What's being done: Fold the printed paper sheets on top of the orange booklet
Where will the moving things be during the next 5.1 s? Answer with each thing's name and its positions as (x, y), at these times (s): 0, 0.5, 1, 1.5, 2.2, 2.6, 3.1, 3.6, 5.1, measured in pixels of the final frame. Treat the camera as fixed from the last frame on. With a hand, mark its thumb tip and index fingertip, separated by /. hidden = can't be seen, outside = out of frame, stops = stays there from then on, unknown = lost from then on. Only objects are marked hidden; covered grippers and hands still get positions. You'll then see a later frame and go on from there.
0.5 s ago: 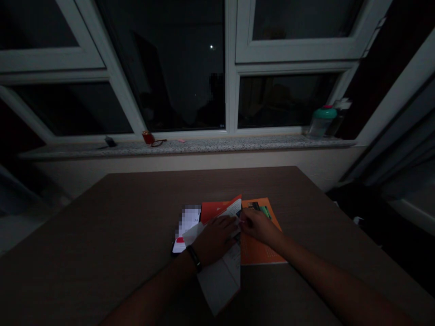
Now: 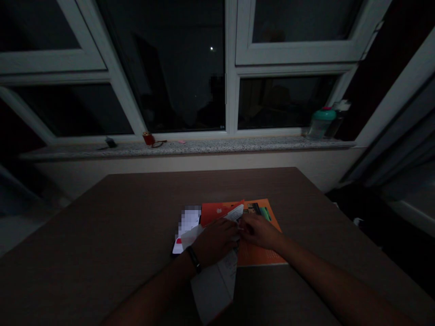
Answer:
folded white printed paper with orange edge: (214, 264) (214, 266) (214, 265) (214, 266) (211, 269) (211, 270) (211, 270) (211, 273) (208, 275)
right hand: (244, 233)/(243, 231) (244, 223)/(245, 224) (243, 235)/(244, 233) (245, 220)/(248, 220) (245, 229)/(247, 228) (246, 221)/(249, 220) (245, 227)/(248, 228) (244, 224)/(249, 224) (245, 223)/(249, 223)

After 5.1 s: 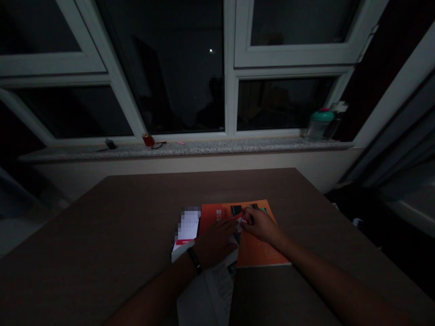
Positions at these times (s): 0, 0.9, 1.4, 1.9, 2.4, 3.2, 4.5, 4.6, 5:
left hand: (236, 247)/(242, 231) (236, 244)/(242, 231) (236, 247)/(243, 237) (237, 250)/(241, 239) (237, 253)/(240, 242) (237, 253)/(238, 243) (237, 255)/(239, 240) (238, 254)/(241, 239) (239, 256)/(244, 234)
right hand: (244, 224)/(248, 224) (245, 218)/(249, 218) (244, 227)/(248, 227) (245, 218)/(249, 219) (244, 226)/(248, 226) (250, 215)/(253, 217) (251, 213)/(252, 216) (251, 214)/(252, 216) (245, 227)/(247, 227)

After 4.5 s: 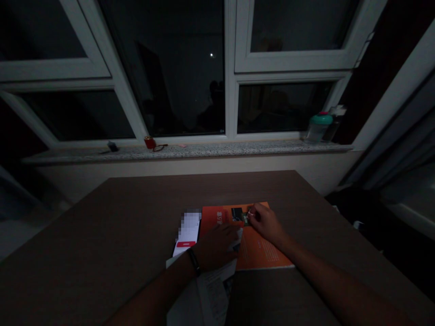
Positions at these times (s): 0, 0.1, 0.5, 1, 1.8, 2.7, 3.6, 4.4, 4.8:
left hand: (238, 257)/(240, 242) (239, 256)/(241, 241) (240, 258)/(245, 236) (239, 257)/(243, 240) (240, 257)/(243, 239) (236, 250)/(243, 234) stops
right hand: (252, 215)/(253, 218) (252, 216)/(253, 217) (246, 229)/(248, 229) (248, 221)/(250, 221) (249, 217)/(250, 218) (245, 231)/(247, 231) (244, 234)/(244, 232) (245, 235)/(244, 235) (247, 224)/(247, 227)

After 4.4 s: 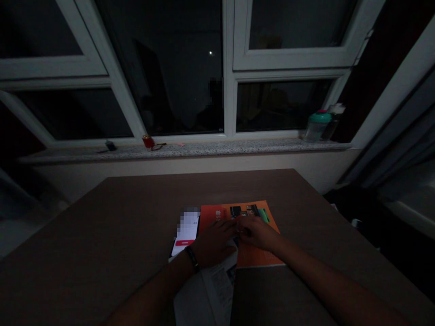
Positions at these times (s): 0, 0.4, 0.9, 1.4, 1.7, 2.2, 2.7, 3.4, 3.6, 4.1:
right hand: (244, 234)/(242, 234) (245, 223)/(246, 226) (246, 220)/(246, 223) (245, 231)/(245, 232) (246, 230)/(244, 231) (248, 217)/(249, 218) (245, 227)/(246, 228) (243, 231)/(244, 229) (244, 228)/(246, 227) (242, 232)/(245, 231)

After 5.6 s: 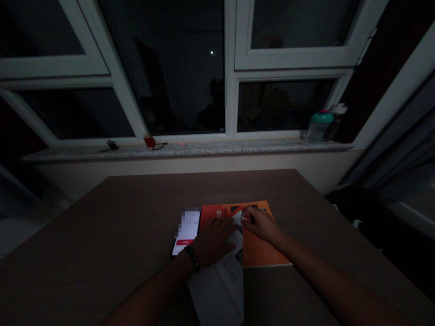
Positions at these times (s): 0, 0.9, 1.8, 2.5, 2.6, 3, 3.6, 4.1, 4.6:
folded white printed paper with orange edge: (218, 271) (217, 268) (219, 266) (220, 264) (220, 264) (222, 261) (220, 254) (221, 253) (222, 246)
right hand: (245, 222)/(247, 221) (244, 232)/(247, 230) (246, 225)/(249, 226) (245, 224)/(247, 225) (244, 227)/(246, 227) (245, 227)/(246, 226) (243, 231)/(244, 229) (244, 239)/(245, 236) (244, 228)/(247, 226)

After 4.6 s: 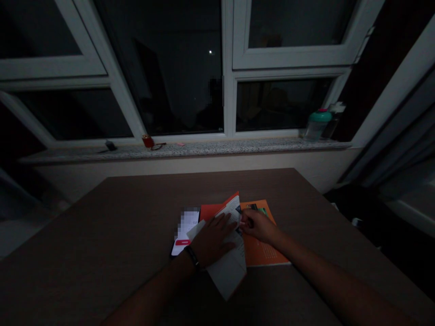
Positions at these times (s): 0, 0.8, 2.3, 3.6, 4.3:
folded white printed paper with orange edge: (222, 245) (221, 243) (219, 238) (217, 231) (216, 229)
left hand: (234, 246)/(238, 225) (234, 248)/(239, 228) (233, 243)/(236, 223) (230, 235)/(234, 221) (232, 243)/(236, 223)

